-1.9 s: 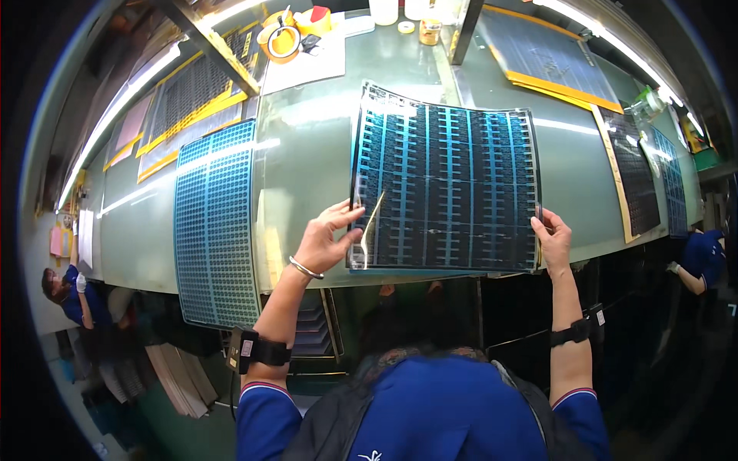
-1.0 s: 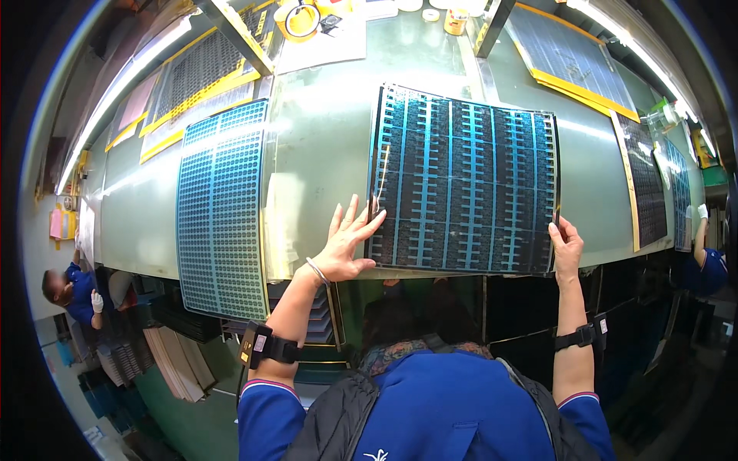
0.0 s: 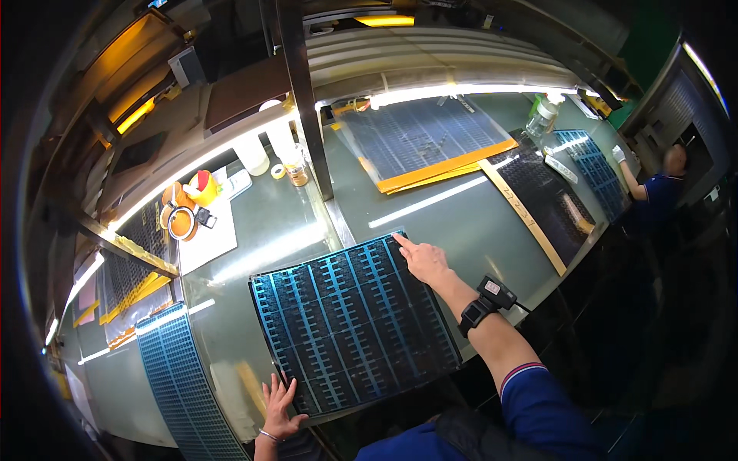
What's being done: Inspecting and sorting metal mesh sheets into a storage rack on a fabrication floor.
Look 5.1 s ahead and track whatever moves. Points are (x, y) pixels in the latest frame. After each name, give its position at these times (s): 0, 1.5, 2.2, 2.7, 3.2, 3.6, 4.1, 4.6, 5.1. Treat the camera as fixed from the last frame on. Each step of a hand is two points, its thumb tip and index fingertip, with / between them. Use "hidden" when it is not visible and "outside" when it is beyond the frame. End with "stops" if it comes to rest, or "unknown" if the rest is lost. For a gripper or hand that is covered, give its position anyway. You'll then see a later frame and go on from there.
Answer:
black striped transparent film: (353, 325) (357, 325) (353, 325) (371, 310) (370, 303) (386, 370) (359, 304) outside hidden
blue panel with striped overlay: (353, 325) (353, 325) (353, 325) (353, 325) (353, 325) (386, 375) (359, 304) outside hidden
left hand: (308, 421)/(295, 380) (274, 291)/(259, 276) (281, 293)/(253, 277) (272, 290)/(261, 280) (312, 384)/(292, 368) (322, 426)/(310, 418) (251, 430)/(242, 408) (292, 429)/(263, 416) (246, 437)/(228, 421)
right hand: (403, 251)/(396, 234) (441, 347)/(448, 298) (392, 385)/(377, 347) (390, 262)/(405, 236) (428, 358)/(441, 331) (472, 372)/(469, 369) (470, 352)/(468, 329) outside (406, 313)/(399, 305)

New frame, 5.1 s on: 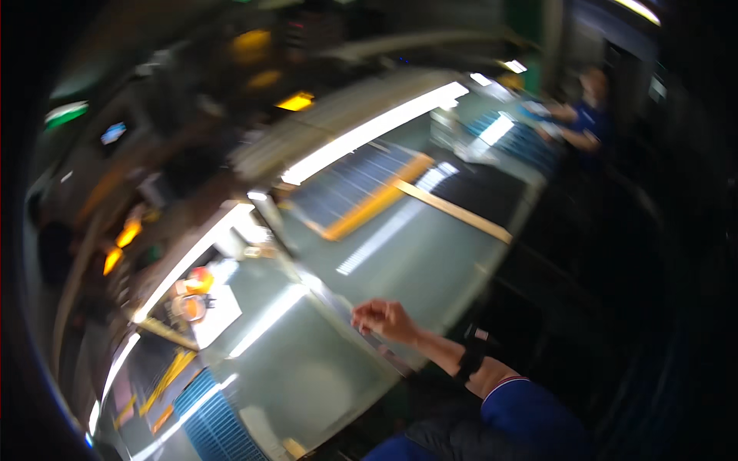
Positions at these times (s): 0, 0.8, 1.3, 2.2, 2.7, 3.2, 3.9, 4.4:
blue coated metal sheet: hidden hidden hidden (506, 319) (575, 348) (569, 346) (549, 349) (543, 344)
left hand: outside (355, 381)/(336, 369) unknown
right hand: (363, 311)/(358, 307) (483, 333)/(486, 331) (480, 329)/(485, 326) (509, 335)/(509, 337) (570, 371)/(574, 364) (559, 373)/(562, 370) (544, 374)/(550, 367) (543, 356)/(546, 353)

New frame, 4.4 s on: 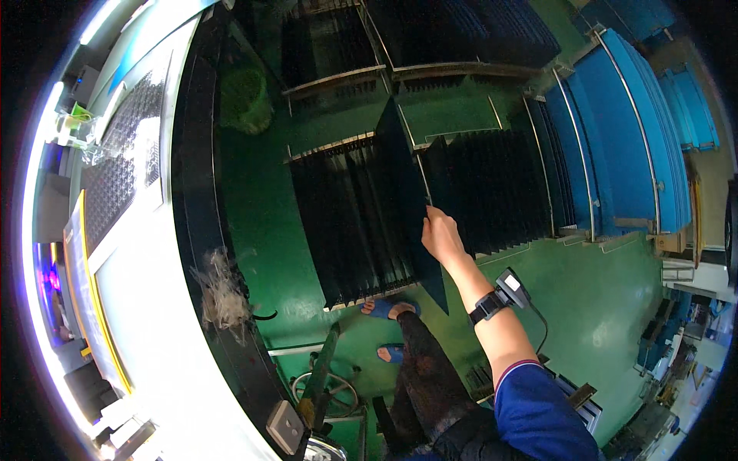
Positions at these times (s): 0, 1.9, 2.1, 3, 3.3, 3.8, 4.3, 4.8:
blue coated metal sheet: hidden hidden hidden (124, 331) (227, 397) (246, 395) (260, 411) (257, 417)
right hand: (429, 219)/(429, 209) (332, 232)/(335, 229) (332, 231)/(333, 220) outside (271, 450)/(264, 440) (306, 437)/(310, 427) (303, 440)/(300, 432) (299, 449)/(297, 444)

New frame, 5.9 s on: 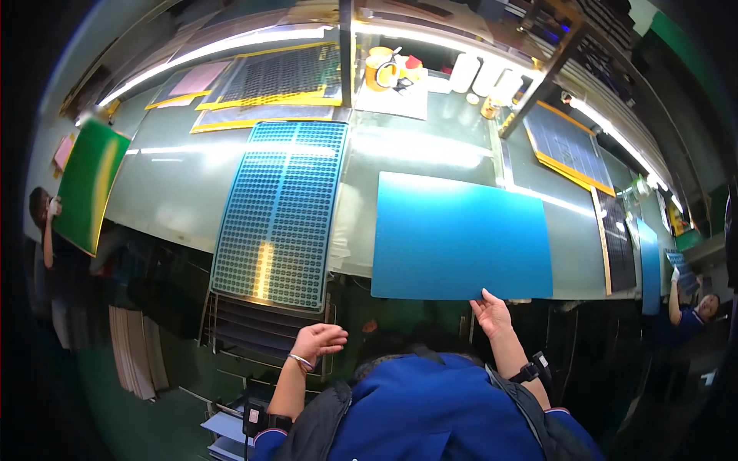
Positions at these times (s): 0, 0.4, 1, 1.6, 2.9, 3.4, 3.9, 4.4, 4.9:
blue coated metal sheet: (464, 240) (468, 227) (461, 223) stops
grid patterned transparent film: (280, 210) (280, 210) (280, 210) (278, 197) (373, 262) (367, 260) (460, 213) stops
left hand: (336, 328)/(339, 328) (332, 309)/(324, 284) (312, 296)/(310, 279) (298, 289)/(297, 280) (280, 294)/(279, 286) (217, 304)/(216, 292) (369, 257)/(368, 228) (367, 280)/(375, 250) (360, 277)/(375, 250)
right hand: (485, 289)/(484, 287) (484, 273)/(479, 276) (457, 267)/(453, 267) (330, 249)/(313, 243) (506, 300)/(515, 286) (442, 294)/(435, 282) (546, 249)/(545, 246) stops

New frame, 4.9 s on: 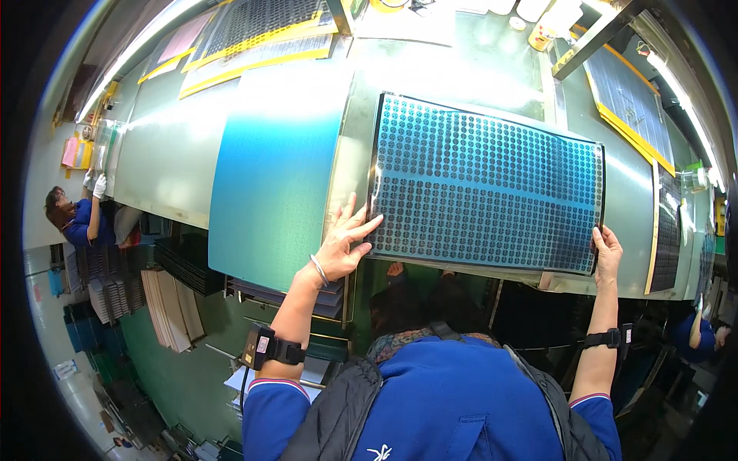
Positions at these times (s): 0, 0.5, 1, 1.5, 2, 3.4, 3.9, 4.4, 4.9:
right hand: (596, 229)/(596, 223) (597, 228)/(597, 222) (598, 228)/(598, 222) (600, 229)/(600, 222) (601, 235)/(603, 227) (573, 160)/(582, 148) (567, 262)/(592, 224) (525, 262)/(540, 227) (574, 168)/(590, 153)

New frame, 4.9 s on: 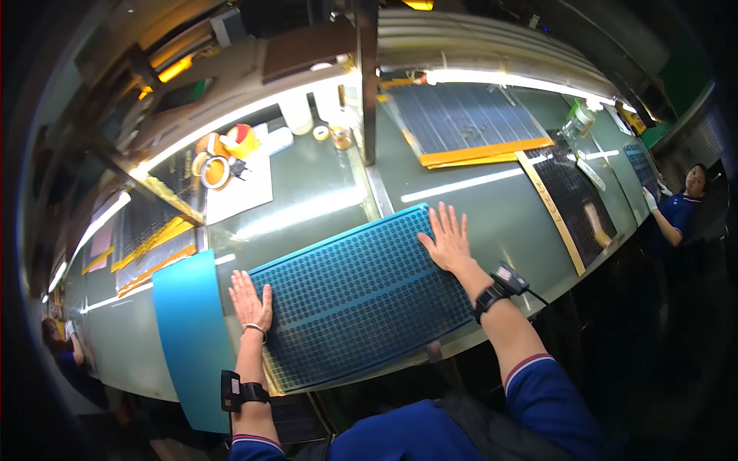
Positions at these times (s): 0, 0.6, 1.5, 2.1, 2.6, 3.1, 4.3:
blue coated metal sheet: (355, 300) (367, 308) (373, 279) (391, 248) stops
grid patterned transparent film: (355, 300) (362, 319) hidden hidden hidden hidden hidden
blue coated metal sheet: (194, 340) (194, 340) (201, 350) (188, 368) (288, 325) (303, 306) (300, 283)
grid patterned transparent film: hidden hidden hidden (183, 378) (288, 330) (303, 310) (293, 284)
left hand: (266, 287)/(241, 272) (286, 393)/(285, 371) (270, 403)/(235, 383) outside/(178, 458) (262, 414)/(248, 408) (323, 421)/(327, 403) (307, 366)/(305, 360)
right hand: (422, 236)/(435, 209) (481, 337)/(486, 316) (351, 351)/(341, 331) (306, 387)/(296, 373) (331, 375)/(333, 369) (334, 363)/(327, 355) (327, 336)/(323, 330)

